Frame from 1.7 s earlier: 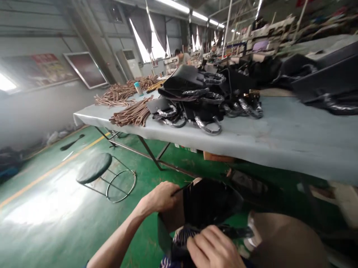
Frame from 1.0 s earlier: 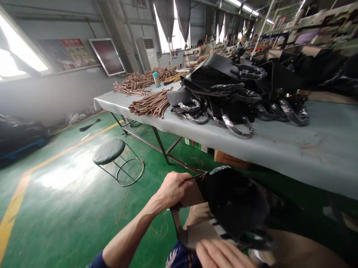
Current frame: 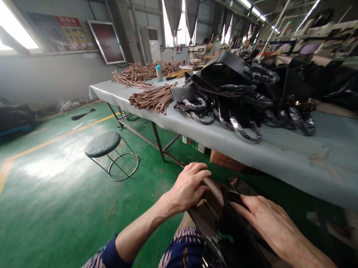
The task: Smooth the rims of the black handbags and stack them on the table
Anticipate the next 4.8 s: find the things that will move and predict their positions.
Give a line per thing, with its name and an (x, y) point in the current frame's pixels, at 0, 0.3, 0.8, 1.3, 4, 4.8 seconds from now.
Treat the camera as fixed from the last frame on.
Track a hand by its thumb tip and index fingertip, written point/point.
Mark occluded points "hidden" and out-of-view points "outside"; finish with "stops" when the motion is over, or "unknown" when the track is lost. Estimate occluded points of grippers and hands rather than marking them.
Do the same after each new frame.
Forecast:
black handbag with wrapped handles: (227, 229) (228, 233) (230, 229) (230, 232) (242, 203) (265, 223)
left hand: (207, 188)/(214, 179) (225, 198)/(226, 205) (196, 171)/(192, 182) (241, 194)/(232, 197) (218, 170)/(219, 172) (250, 190)/(257, 177)
right hand: (233, 201)/(234, 208) (232, 203)/(235, 213) (235, 205)/(240, 216) (233, 206)/(234, 213) (277, 196)/(292, 218) (299, 217)/(310, 237)

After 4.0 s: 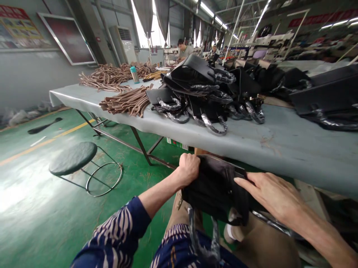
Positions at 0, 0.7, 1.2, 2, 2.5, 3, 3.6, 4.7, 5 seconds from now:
black handbag with wrapped handles: (215, 190) (233, 202) (201, 214) (200, 220) stops
left hand: (194, 165)/(196, 166) (220, 177)/(224, 164) unknown
right hand: (239, 177)/(250, 193) (255, 191)/(264, 204) (222, 196)/(241, 213) (217, 208)/(221, 210) (216, 188)/(216, 201) (216, 192)/(225, 207) (216, 193)/(228, 206) (219, 197)/(219, 205) (214, 193)/(221, 205)

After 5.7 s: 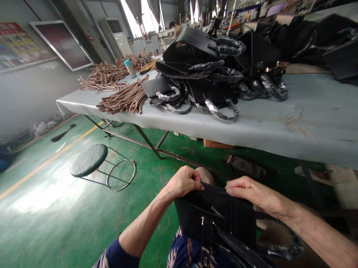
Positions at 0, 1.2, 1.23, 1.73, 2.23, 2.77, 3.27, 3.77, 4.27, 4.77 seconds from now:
black handbag with wrapped handles: (217, 222) (218, 221) (218, 221) (218, 222) (218, 225) (216, 219) (247, 179) (248, 193) (216, 211) (218, 211)
left hand: (204, 189)/(198, 188) (200, 186)/(195, 185) (201, 186)/(195, 185) (201, 186)/(195, 184) (204, 192)/(200, 176) (199, 175)/(200, 168) (240, 196)/(198, 164) (198, 188)/(206, 169) (183, 193)/(181, 163) (194, 178)/(200, 175)
right hand: (226, 194)/(235, 203) (227, 195)/(238, 203) (227, 195)/(239, 203) (226, 192)/(239, 204) (215, 189)/(215, 192) (208, 178)/(211, 186) (245, 137)/(238, 141) (248, 148)/(251, 154) (212, 173)/(215, 179) (214, 173)/(217, 178)

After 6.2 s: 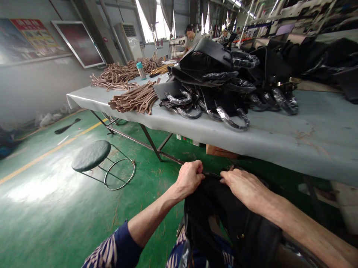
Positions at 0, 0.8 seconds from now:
left hand: (202, 177)/(201, 175) (209, 179)/(214, 179)
right hand: (223, 181)/(226, 187) (217, 176)/(217, 183)

